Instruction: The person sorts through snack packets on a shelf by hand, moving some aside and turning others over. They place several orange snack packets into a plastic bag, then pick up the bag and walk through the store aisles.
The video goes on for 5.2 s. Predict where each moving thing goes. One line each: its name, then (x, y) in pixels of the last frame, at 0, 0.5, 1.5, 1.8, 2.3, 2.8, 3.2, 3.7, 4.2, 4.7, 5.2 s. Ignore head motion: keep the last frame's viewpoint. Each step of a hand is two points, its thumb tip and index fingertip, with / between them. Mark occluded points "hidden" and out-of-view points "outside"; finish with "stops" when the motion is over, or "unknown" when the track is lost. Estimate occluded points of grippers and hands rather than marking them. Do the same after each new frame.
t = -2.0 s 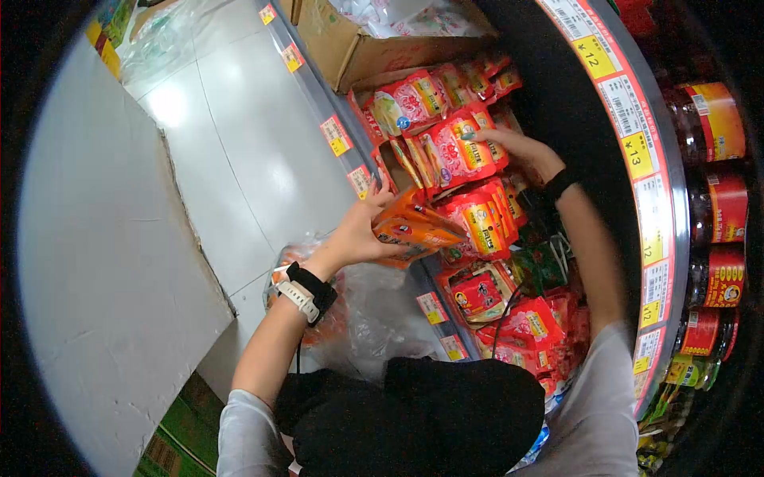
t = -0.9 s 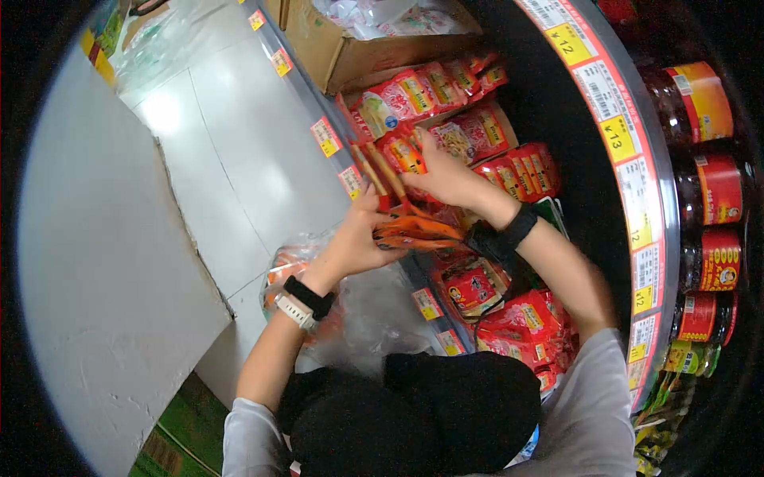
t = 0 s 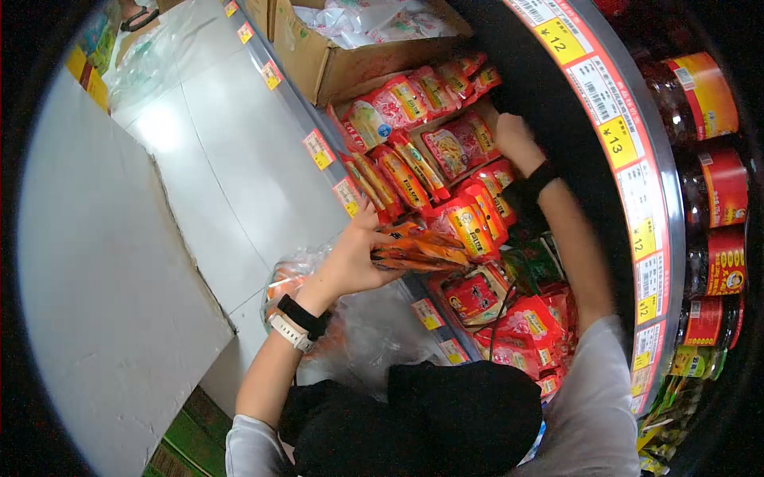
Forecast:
stack of orange snack packets: (418, 249) (420, 251) (424, 249) (428, 248) (427, 249) (437, 239) (435, 239) (427, 243) (415, 254) (402, 247) (424, 255)
bunch of red snack packets: (398, 178) (398, 178) (400, 176) (409, 170) (408, 171) (420, 168) (423, 168) (412, 185) (404, 198) stops
left hand: (402, 270)/(411, 237) (404, 272)/(416, 244) (406, 275)/(418, 239) (410, 274)/(420, 242) (408, 276)/(420, 242) (417, 271)/(421, 240) (416, 267)/(419, 230) (410, 274)/(414, 242) (400, 280)/(404, 248) (400, 279)/(404, 244) (372, 231)/(374, 226)
right hand: (489, 128)/(496, 129) (473, 146)/(481, 139) (430, 162)/(465, 128) (450, 143)/(455, 140) (452, 156)/(470, 145) (450, 152)/(449, 149) (460, 113)/(433, 126) (439, 126)/(409, 137) (445, 137)/(445, 136) (418, 263)/(426, 209) (459, 259)/(460, 205)

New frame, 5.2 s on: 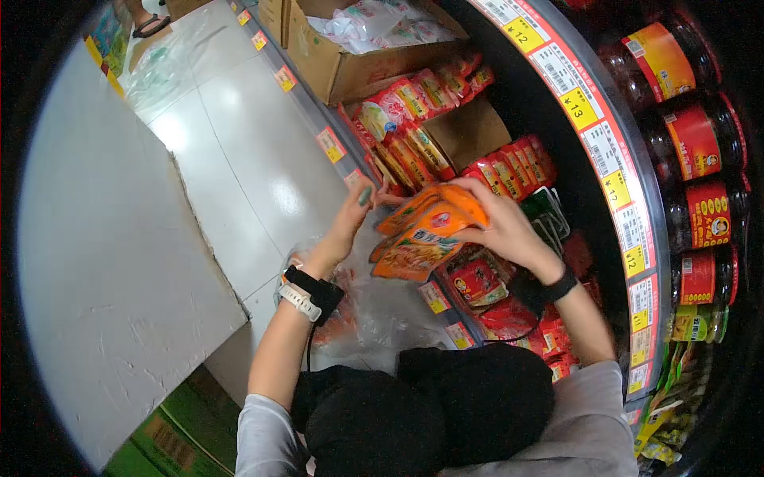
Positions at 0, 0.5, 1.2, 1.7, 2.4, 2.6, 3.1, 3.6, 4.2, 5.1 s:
stack of orange snack packets: (427, 229) (514, 110) (502, 108) (408, 201) (382, 221) (386, 221) (395, 214) (370, 221) (369, 237) (368, 265)
bunch of red snack packets: (408, 159) (408, 159) (408, 159) (408, 159) (438, 145) (439, 146) (441, 142) (416, 153) (395, 168) (395, 168)
left hand: (381, 207)/(382, 207) (375, 200)/(374, 191) (389, 205)/(373, 169) (373, 215)/(383, 182) (372, 203)/(385, 194) (372, 202)/(383, 192) (374, 200)/(384, 190) (353, 203)/(364, 191) unknown
right hand: (459, 233)/(457, 184) (540, 116)/(558, 92) (526, 132)/(547, 110) (437, 211)/(440, 171) (459, 133)/(462, 134) (463, 137)/(461, 146) (455, 132)/(455, 140) (455, 119)/(438, 136) (459, 117)/(448, 124) (411, 286)/(406, 217)

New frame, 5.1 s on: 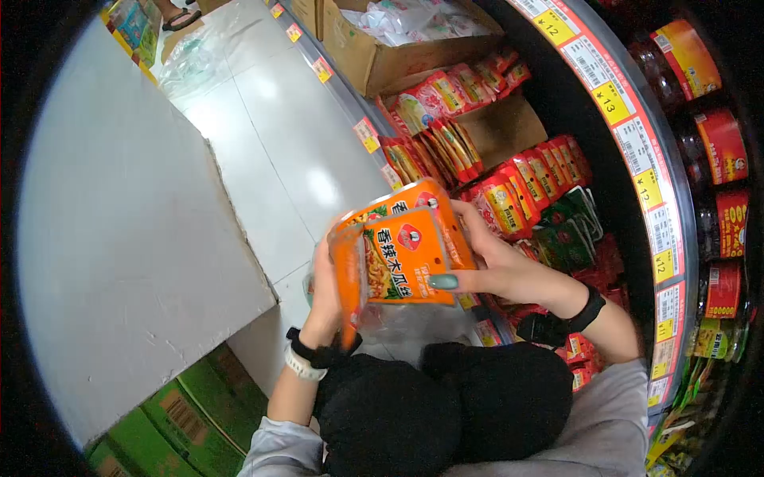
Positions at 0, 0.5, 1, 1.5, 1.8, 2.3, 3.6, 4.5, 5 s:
stack of orange snack packets: (400, 254) (411, 234) (537, 116) (517, 118) (509, 125) (502, 129) stops
stack of orange snack packets: hidden hidden hidden hidden hidden hidden (341, 273) (337, 282) (304, 233)
left hand: (359, 237)/(360, 216) (339, 251)/(334, 210) (356, 244)/(369, 210) (361, 229)/(372, 196) (399, 214)/(395, 169) (407, 206)/(395, 162) (338, 308)/(328, 301) (319, 295)/(310, 293) (266, 264)/(277, 231)
right hand: (440, 275)/(439, 208) (467, 224)/(458, 156) (561, 116)/(572, 91) (530, 115)/(525, 87) (523, 115)/(523, 91) (520, 128)/(517, 97) (367, 271)/(368, 250) (355, 284)/(351, 258) (361, 235)/(353, 235)

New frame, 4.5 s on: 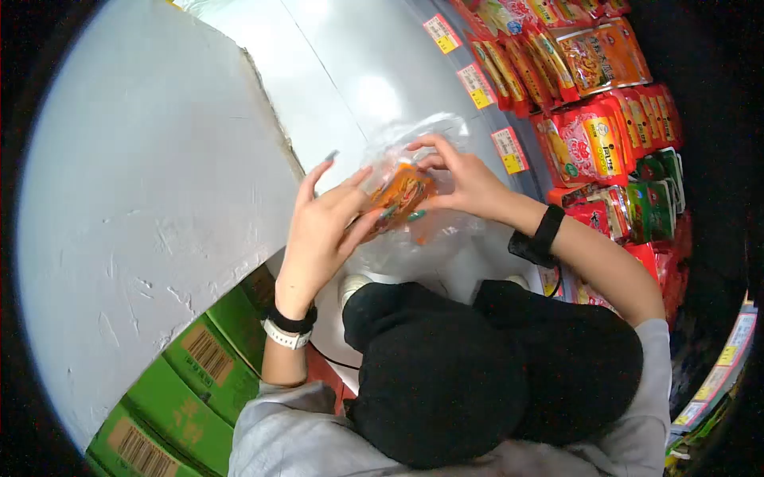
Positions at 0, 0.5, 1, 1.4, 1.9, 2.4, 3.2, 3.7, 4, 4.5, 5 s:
stack of orange snack packets: (399, 198) (366, 135) (332, 143) (437, 199) (518, 137) (612, 52) (593, 57) (600, 57) stops
stack of orange snack packets: hidden hidden hidden hidden hidden hidden hidden hidden (387, 200) (420, 189) (419, 181)
clear plastic bag: (418, 197) (418, 197) (418, 197) (418, 197) (418, 197) (418, 197) (418, 197) (410, 194) (401, 191) (426, 191) (436, 198)
left hand: (375, 213)/(364, 210) (307, 172)/(325, 130) (291, 156)/(301, 133) (405, 177)/(417, 165) (425, 165)/(405, 123) (416, 159)/(430, 144) (404, 168)/(419, 153) (403, 205)/(400, 203) (381, 229)/(381, 211) (410, 194)/(425, 162) (409, 213)/(411, 198)
right hand: (421, 202)/(418, 170) (439, 142)/(426, 142) (547, 40)/(525, 22) (425, 127)/(417, 111) (549, 131)/(536, 56) (621, 49)/(628, 37) (605, 53)/(615, 37) (526, 98)/(535, 92) (421, 229)/(404, 220) (444, 180)/(442, 153) (444, 162)/(443, 164)

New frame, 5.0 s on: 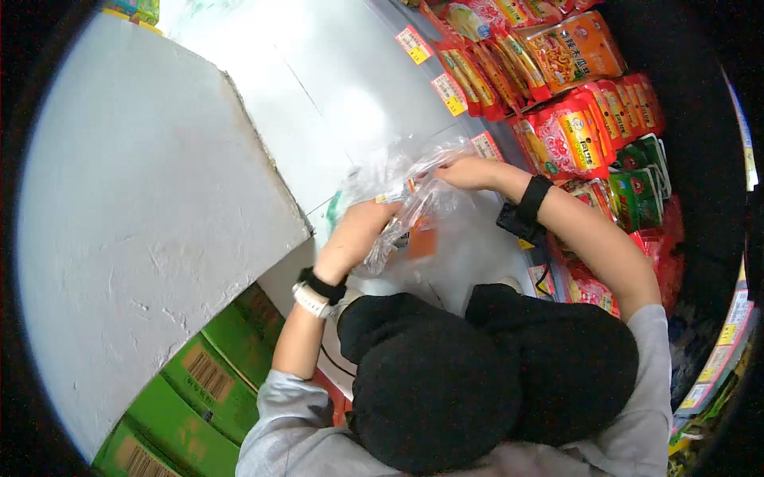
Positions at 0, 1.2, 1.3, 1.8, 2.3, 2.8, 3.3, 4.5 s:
stack of orange snack packets: (400, 193) (578, 40) (579, 43) (564, 49) (556, 48) (572, 48) stops
stack of orange snack packets: (421, 242) (421, 242) (421, 242) (421, 242) (421, 242) (421, 242) (399, 218) (361, 190)
clear plastic bag: (418, 209) (391, 193) (391, 193) (391, 193) (391, 193) (391, 193) (379, 211) (377, 226)
left hand: (391, 226)/(393, 211) (401, 209)/(400, 162) (394, 209)/(395, 165) (406, 201)/(408, 162) (411, 196)/(414, 157) (368, 249)/(379, 238) (378, 228)/(380, 195) (336, 202)/(325, 185)
right hand: (422, 173)/(423, 175) (592, 42)/(600, 26) (591, 41)/(595, 22) (579, 44)/(586, 20) (570, 74)/(557, 8) (523, 78)/(526, 72) (439, 240)/(426, 214) (408, 156)/(419, 197)

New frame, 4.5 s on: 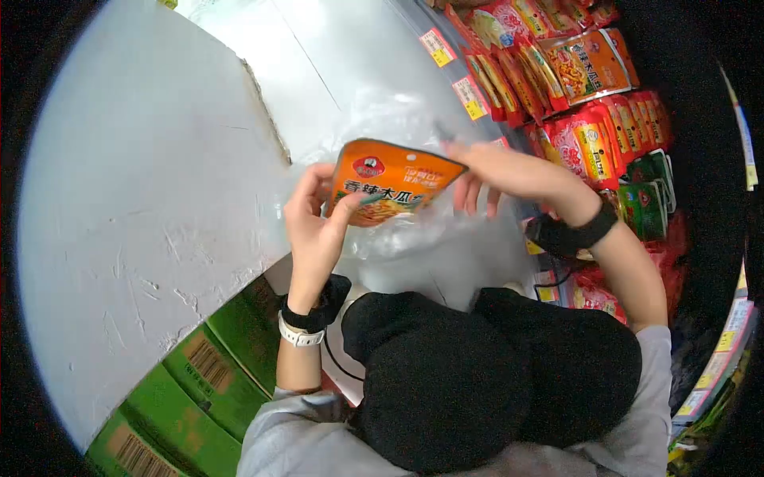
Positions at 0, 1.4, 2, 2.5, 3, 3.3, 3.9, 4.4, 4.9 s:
stack of orange snack packets: (392, 182) (497, 125) (591, 61) (609, 55) (609, 56) (603, 49) (618, 59) (618, 59) hidden
bunch of red snack packets: (516, 82) (516, 82) (516, 82) (554, 66) (556, 67) stops
clear plastic bag: (400, 221) (459, 182) (459, 182) (459, 182) (459, 182) (459, 182) (461, 206) (375, 91) outside
left hand: (361, 194)/(351, 177) (451, 156)/(402, 80) (500, 143)/(487, 76) (561, 146)/(571, 100) unknown
right hand: (436, 154)/(441, 195) (545, 146)/(547, 63) (609, 66)/(615, 32) (611, 45)/(614, 15) (608, 45)/(613, 17) (607, 57)/(620, 24) (555, 197)/(543, 135) (471, 171)/(426, 87) outside

